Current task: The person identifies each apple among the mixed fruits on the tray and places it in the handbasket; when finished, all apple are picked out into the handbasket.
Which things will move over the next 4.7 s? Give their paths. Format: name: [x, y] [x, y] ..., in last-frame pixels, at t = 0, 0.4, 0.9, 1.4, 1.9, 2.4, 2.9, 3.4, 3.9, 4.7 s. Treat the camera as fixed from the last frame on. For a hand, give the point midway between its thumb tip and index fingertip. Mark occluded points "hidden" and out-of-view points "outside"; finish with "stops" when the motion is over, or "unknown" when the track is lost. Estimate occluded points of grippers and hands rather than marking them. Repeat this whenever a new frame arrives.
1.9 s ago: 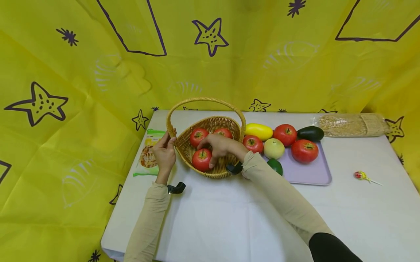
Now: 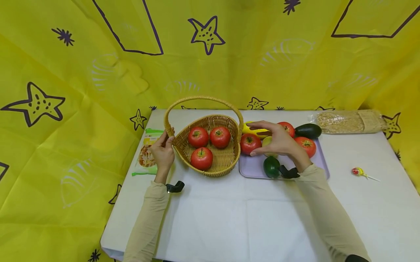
red apple: [251, 144] [251, 144] [251, 143] [250, 143] [249, 144] [249, 143] [253, 140] [255, 137] [256, 140] [234, 149]
right hand: [253, 140] [250, 141] [250, 144] [250, 144] [250, 144] [250, 144] [253, 140] [257, 136] [260, 139] [238, 148]

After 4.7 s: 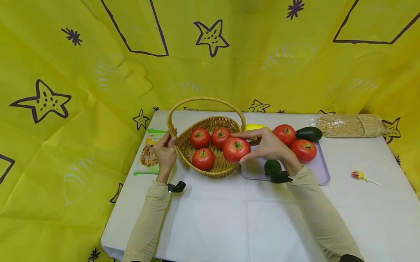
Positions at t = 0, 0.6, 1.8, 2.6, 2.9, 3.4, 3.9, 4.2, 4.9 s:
red apple: [236, 150] [229, 152] [224, 155] [224, 157] stops
right hand: [240, 149] [233, 151] [226, 156] [224, 158] [223, 158] [230, 155] [272, 143] [296, 145] [308, 149]

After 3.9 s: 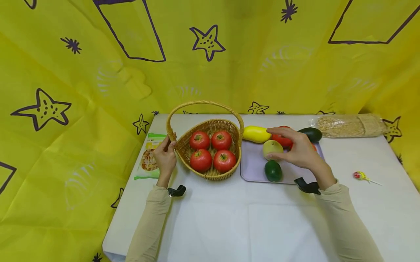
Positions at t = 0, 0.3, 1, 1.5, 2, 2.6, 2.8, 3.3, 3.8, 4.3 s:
red apple: [313, 148] [313, 148] [303, 152] [301, 154] [303, 154] [280, 145] [269, 147] [242, 153] [218, 153] [202, 148]
right hand: [271, 145] [296, 146] [308, 150] [305, 152] [310, 152] [291, 144] [280, 144] [252, 151] [228, 150] [210, 145]

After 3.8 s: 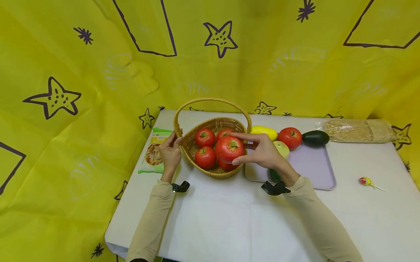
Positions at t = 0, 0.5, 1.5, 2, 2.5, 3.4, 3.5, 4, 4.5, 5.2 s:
red apple: [230, 150] [213, 144] [200, 138] [198, 138] [195, 138] [194, 141] stops
right hand: [235, 148] [217, 143] [203, 135] [201, 135] [197, 136] [196, 140] [196, 140] [195, 141] [203, 139] [251, 143]

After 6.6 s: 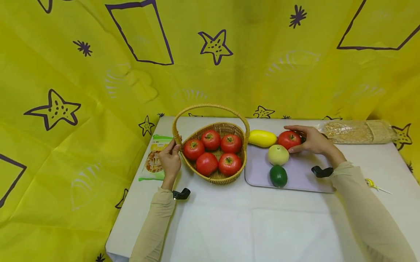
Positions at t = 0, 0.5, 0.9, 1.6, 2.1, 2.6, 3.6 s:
red apple: [289, 140] [290, 139] [293, 131] [282, 142] [264, 153] [238, 157] [217, 148]
right hand: [290, 140] [290, 139] [296, 129] [286, 138] [267, 151] [242, 154] [218, 146]

